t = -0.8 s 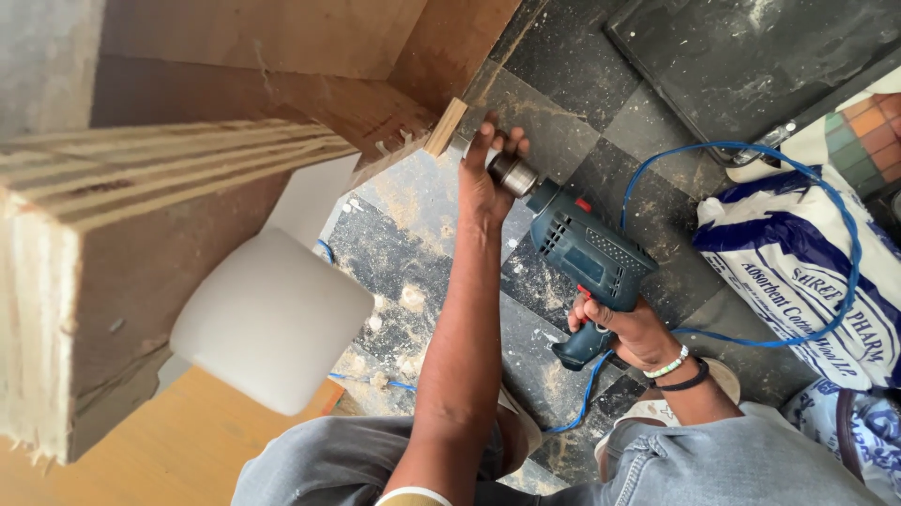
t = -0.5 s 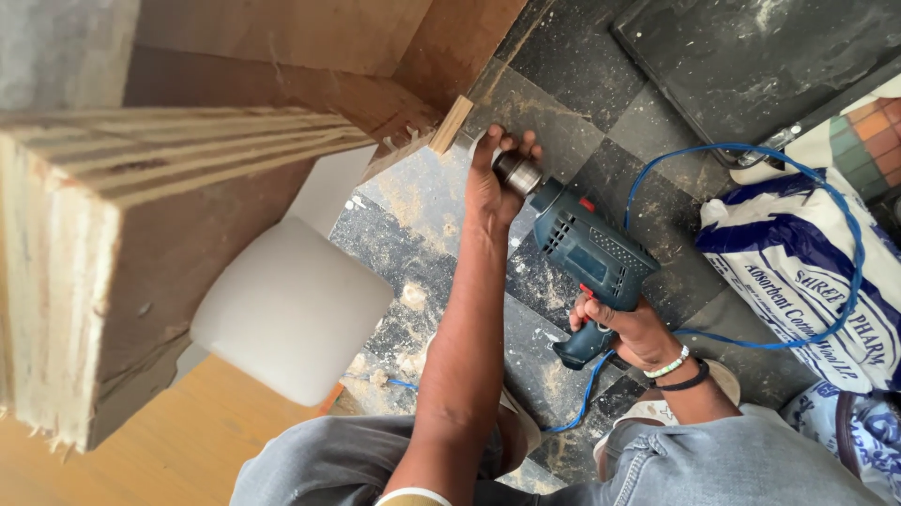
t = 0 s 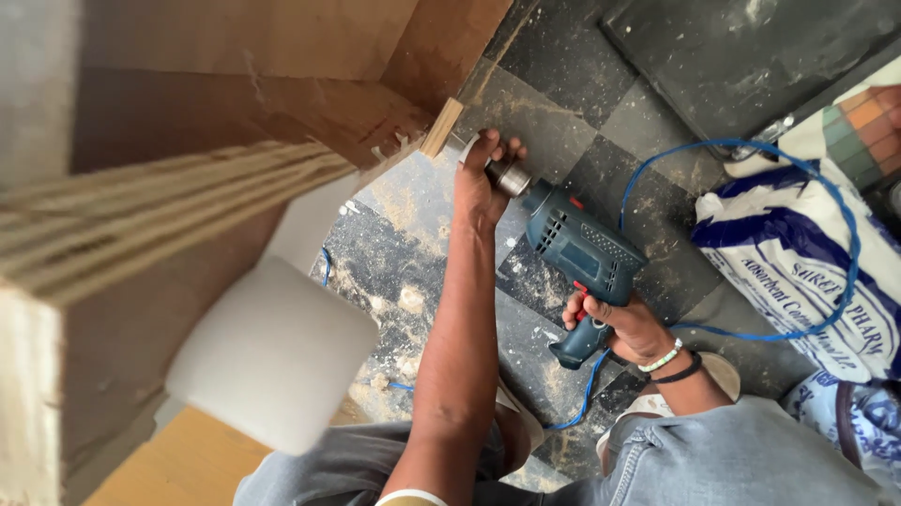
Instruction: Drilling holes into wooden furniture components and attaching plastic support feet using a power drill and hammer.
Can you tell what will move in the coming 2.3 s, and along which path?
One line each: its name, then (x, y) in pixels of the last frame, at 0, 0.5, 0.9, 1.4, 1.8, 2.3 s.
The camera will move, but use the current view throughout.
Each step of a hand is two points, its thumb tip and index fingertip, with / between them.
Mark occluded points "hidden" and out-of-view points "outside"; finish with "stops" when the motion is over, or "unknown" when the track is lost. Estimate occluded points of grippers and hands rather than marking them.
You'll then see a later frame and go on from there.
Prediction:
left hand: (494, 136)/(490, 140) (490, 136)/(489, 139) (486, 134)/(486, 137) (480, 133)/(484, 140) (467, 126)/(482, 144) (477, 127)/(483, 138)

